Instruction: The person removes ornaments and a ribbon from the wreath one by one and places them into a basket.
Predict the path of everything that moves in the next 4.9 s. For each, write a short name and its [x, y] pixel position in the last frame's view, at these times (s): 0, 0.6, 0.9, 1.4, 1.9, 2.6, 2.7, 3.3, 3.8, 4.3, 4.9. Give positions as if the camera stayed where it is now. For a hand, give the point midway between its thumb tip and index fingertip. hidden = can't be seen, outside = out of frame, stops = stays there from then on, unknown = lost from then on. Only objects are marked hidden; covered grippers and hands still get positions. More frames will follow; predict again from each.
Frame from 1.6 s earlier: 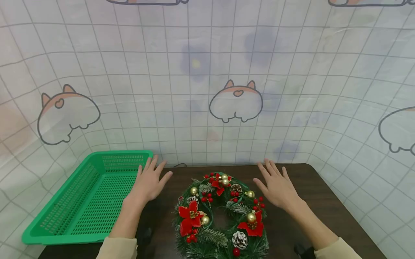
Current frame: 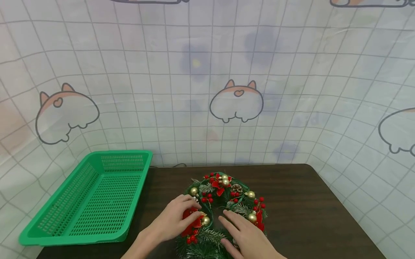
small gold ball ornament: [205, 220] [205, 220] [207, 220] [210, 216] [210, 214] [211, 212] [211, 212] [205, 216] [200, 217] [202, 218] [197, 228]
left hand: [201, 208] [206, 212] [207, 213] [210, 210] [214, 213] [214, 208] [213, 209] [208, 211] [205, 213] [205, 214] [201, 223]
right hand: [218, 224] [219, 233] [222, 230] [227, 223] [226, 229] stops

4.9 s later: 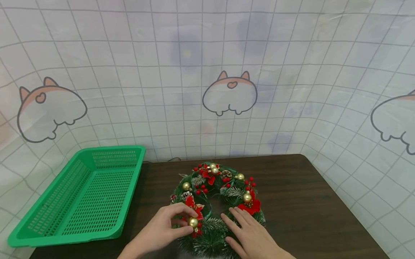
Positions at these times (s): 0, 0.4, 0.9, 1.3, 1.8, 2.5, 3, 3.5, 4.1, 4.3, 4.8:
small gold ball ornament: [193, 222] [188, 222] [179, 217] [167, 211] [146, 196] [124, 187] [112, 187] [105, 191] [113, 214] stops
left hand: [197, 217] [191, 218] [182, 214] [173, 205] [155, 191] [133, 182] [122, 183] [116, 185] [113, 185] [114, 184] [133, 183]
right hand: [222, 222] [222, 221] [223, 220] [224, 219] [224, 218] [228, 219] stops

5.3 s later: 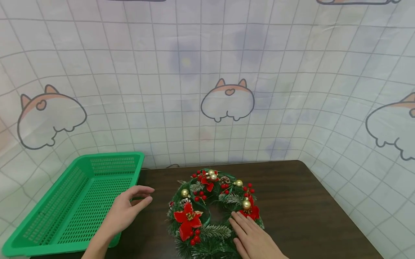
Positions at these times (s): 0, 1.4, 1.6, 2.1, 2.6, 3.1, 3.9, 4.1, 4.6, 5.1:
small gold ball ornament: [185, 193] [185, 193] [185, 193] [185, 193] [186, 192] [188, 190] [197, 192] [198, 192] [201, 192] [203, 194]
left hand: [156, 191] [184, 187] [185, 186] [189, 190] [189, 189] [191, 188] [200, 190] [202, 190] [204, 190] [205, 192]

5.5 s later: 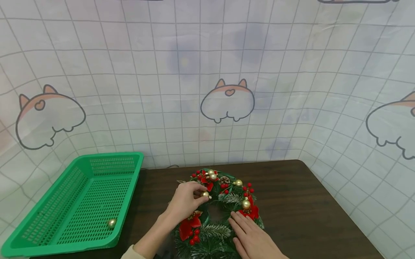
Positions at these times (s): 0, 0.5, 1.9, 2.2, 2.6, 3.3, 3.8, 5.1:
small gold ball ornament: [206, 194] [203, 192] [158, 184] [150, 183] [139, 183] [116, 184] [106, 187] [118, 216]
left hand: [207, 192] [205, 190] [162, 181] [154, 180] [143, 179] [122, 179] [113, 183] [110, 186]

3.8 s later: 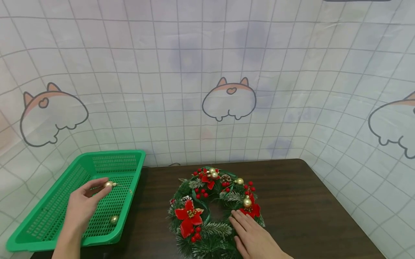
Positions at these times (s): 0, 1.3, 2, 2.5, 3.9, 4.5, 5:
small gold ball ornament: [109, 184] [120, 212] stops
left hand: [115, 180] [112, 184] [123, 182] [126, 178] [151, 182] [158, 182] [161, 183]

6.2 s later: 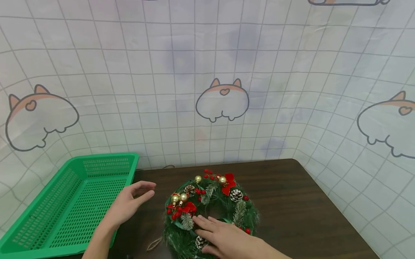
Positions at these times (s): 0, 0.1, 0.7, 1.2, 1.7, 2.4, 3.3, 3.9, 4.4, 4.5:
small gold ball ornament: [176, 198] [176, 198] [176, 198] [176, 198] [176, 198] [176, 219] [174, 219] [172, 221] [175, 225] [176, 226]
left hand: [158, 186] [158, 186] [160, 190] [167, 195] [177, 207] [178, 216] [179, 215] [177, 218] [182, 225] [183, 225]
right hand: [198, 237] [200, 238] [217, 227] [215, 214] unknown

